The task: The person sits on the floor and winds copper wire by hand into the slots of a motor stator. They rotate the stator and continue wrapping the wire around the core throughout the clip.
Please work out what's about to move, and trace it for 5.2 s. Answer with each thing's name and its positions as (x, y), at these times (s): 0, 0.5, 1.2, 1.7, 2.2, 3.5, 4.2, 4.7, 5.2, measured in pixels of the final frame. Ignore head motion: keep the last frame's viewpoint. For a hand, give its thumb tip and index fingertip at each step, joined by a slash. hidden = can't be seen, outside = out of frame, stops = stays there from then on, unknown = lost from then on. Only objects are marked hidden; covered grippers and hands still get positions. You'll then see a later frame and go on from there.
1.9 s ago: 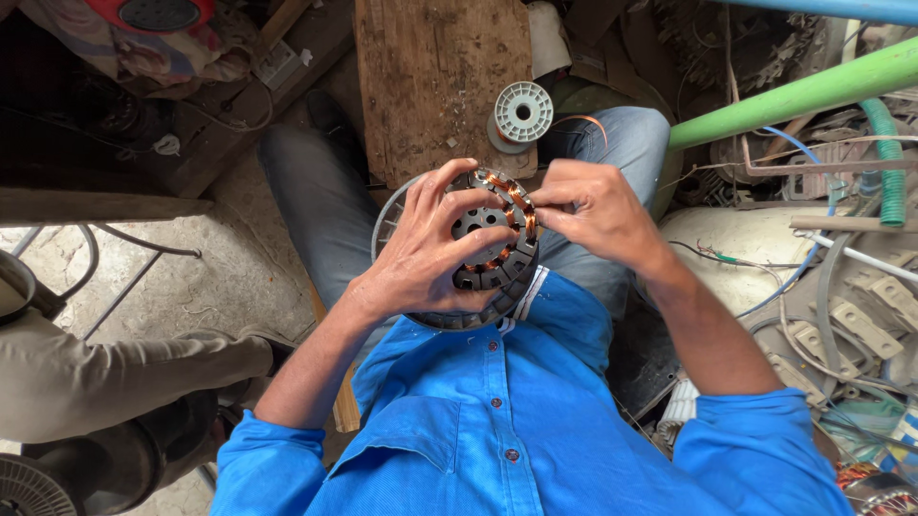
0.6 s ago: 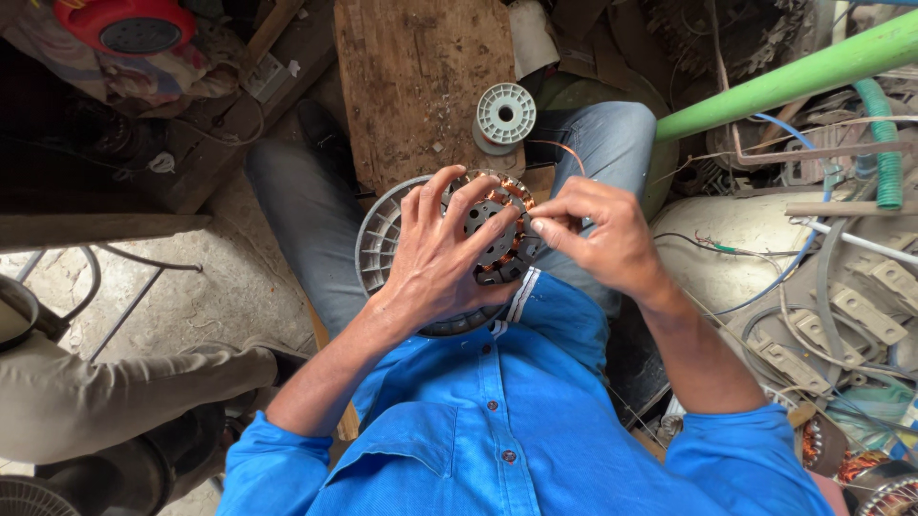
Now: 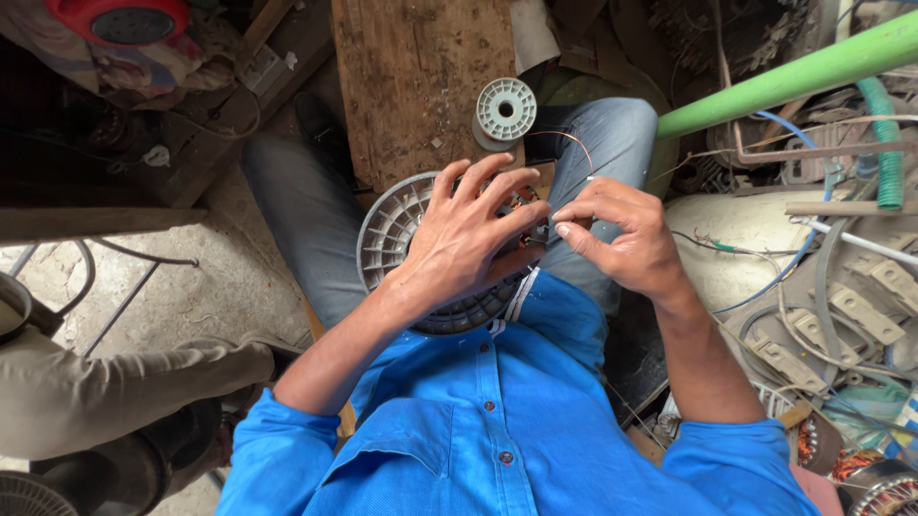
thin copper wire: (581, 145) (583, 154) (573, 141) (578, 131) (560, 155) (550, 174) (628, 54) (620, 53) (672, 37)
left hand: (539, 256)/(547, 209) (534, 256)/(542, 224) (521, 254)/(539, 234) (522, 255)/(539, 232) (524, 248)/(539, 197) (529, 243)/(549, 210) stops
right hand: (563, 228)/(563, 216) (560, 235)/(557, 224) (540, 204)/(535, 197) (557, 195)/(556, 186) (551, 227)/(551, 215) (519, 41)/(514, 38) (684, 66)/(688, 42) (496, 136)/(525, 70) (518, 30)/(509, 24)

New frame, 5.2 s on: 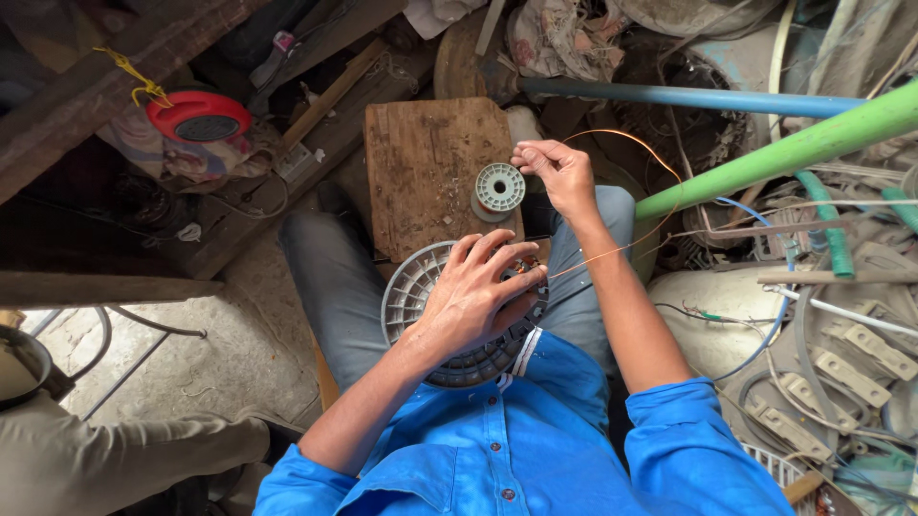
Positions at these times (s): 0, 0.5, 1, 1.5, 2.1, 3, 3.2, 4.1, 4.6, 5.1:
thin copper wire: (638, 140) (598, 160) (647, 266) (613, 275) (547, 235) (578, 247) (569, 231) (550, 188) (563, 175) (550, 223)
left hand: (529, 300)/(544, 272) (530, 302)/(542, 274) (522, 303)/(536, 269) (515, 316)/(543, 289) (513, 320)/(536, 301) (525, 305)/(543, 278) (521, 312)/(547, 287) (516, 323)/(539, 301) (522, 319)/(540, 297) (518, 317)/(544, 290)
right hand: (517, 135)/(509, 130) (558, 307)/(562, 304) (551, 301)/(548, 289) (544, 299)/(546, 291) (535, 272)/(529, 260) (553, 303)/(550, 294) (563, 308)/(559, 300) (532, 274)/(523, 265) (545, 279)/(545, 271) (552, 318)/(553, 311)

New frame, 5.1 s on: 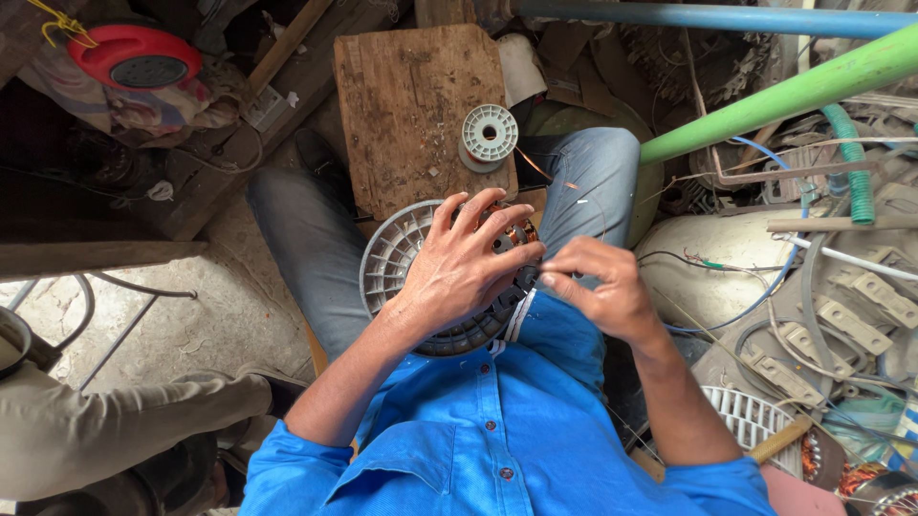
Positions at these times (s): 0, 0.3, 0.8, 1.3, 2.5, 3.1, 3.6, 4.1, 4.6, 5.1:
thin copper wire: (545, 173) (550, 160) (556, 161) (537, 177) (538, 197) (539, 175) (540, 178) (527, 178) (550, 207) (547, 188)
right hand: (547, 277)/(548, 269) (550, 255)/(552, 249) (543, 252)/(547, 242) (525, 261)/(517, 248) (540, 295)/(543, 289) (540, 256)/(549, 247) (547, 256)/(550, 250) (518, 274)/(524, 263) (540, 293)/(545, 289) (535, 257)/(546, 246)

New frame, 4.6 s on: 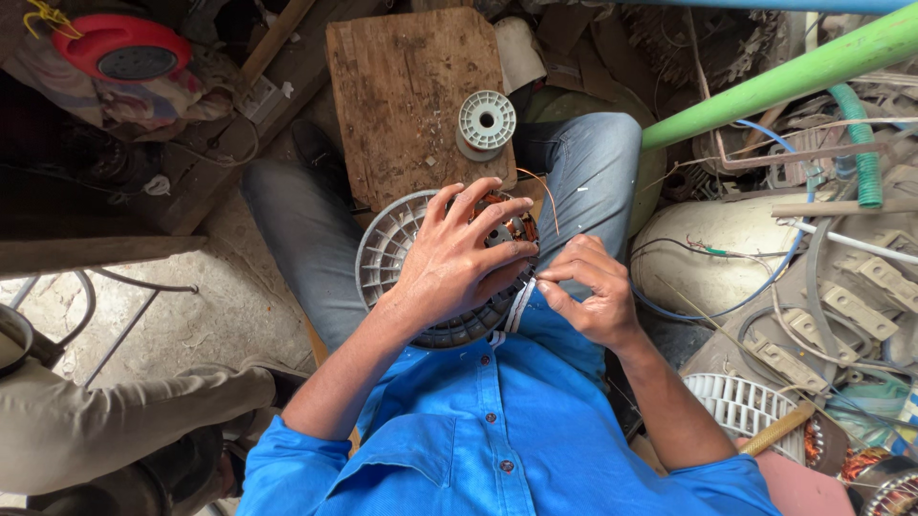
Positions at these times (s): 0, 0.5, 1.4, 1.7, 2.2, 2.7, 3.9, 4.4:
motor stator with copper windings: (486, 248) (485, 247) (488, 247) (486, 246) (487, 246) (485, 246) (487, 239) (509, 234)
thin copper wire: (549, 195) (546, 175) (520, 188) (541, 217) (554, 212) (541, 237) (537, 189) (529, 153)
left hand: (520, 270)/(529, 250) (513, 271)/(530, 247) (512, 275)/(533, 253) (512, 274)/(533, 252) (515, 269)/(531, 252) (519, 273)/(537, 247) (516, 270)/(533, 250) (539, 258)/(549, 242)
right hand: (541, 282)/(545, 278) (534, 246)/(545, 235) (517, 245)/(513, 235) (537, 276)/(539, 268) (545, 269)/(550, 262) (533, 249)/(544, 228) (484, 76)/(483, 63) (477, 63)/(484, 54)

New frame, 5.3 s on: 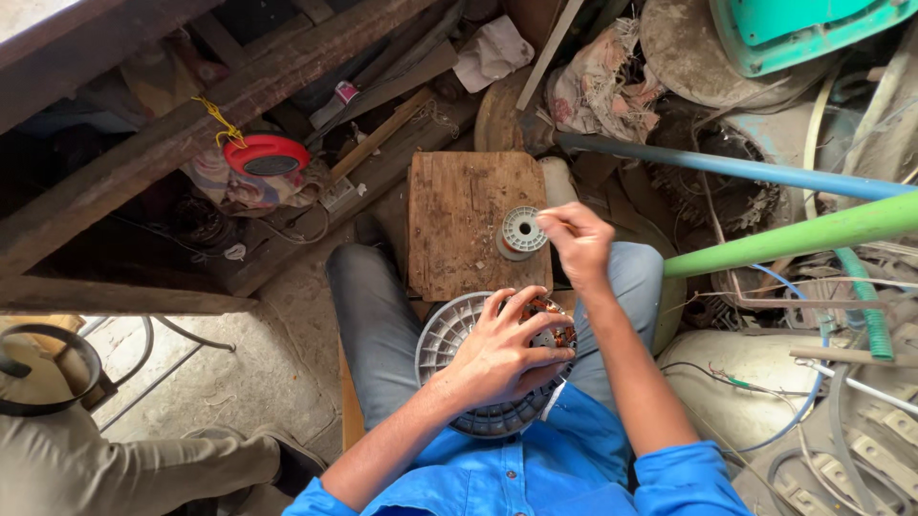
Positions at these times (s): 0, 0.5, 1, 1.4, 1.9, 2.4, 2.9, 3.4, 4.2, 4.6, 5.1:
thin copper wire: (545, 236) (596, 319) (619, 342) (655, 224) (601, 233) (615, 233) (606, 233) (617, 307) (614, 298) (613, 304) (589, 317)
right hand: (539, 217)/(540, 214) (599, 179)/(591, 174) (690, 279)/(697, 270) (699, 346)/(697, 332) (573, 354)/(573, 339) (576, 340)/(578, 331) (566, 346)/(564, 334) (566, 385)/(567, 378) (568, 346)/(574, 337) (580, 355)/(583, 347) (560, 368)/(556, 359)

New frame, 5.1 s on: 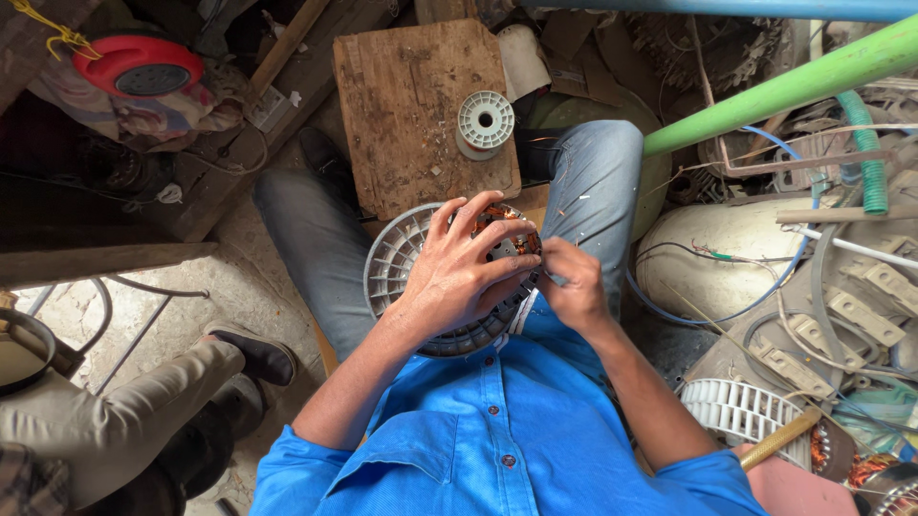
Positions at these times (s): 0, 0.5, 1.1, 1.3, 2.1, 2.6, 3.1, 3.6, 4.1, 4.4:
thin copper wire: (562, 212) (564, 237) (568, 200) (561, 200) (583, 238) (554, 144) (547, 151) (537, 174) (571, 221) (559, 205)
right hand: (536, 271)/(530, 262) (546, 291)/(546, 285) (546, 251)/(551, 244) (555, 253)/(557, 246) (548, 288)/(548, 281) (538, 259)/(545, 252) (551, 242)/(556, 237) (538, 260)/(534, 250) (551, 287)/(551, 284) (545, 281)/(546, 275)

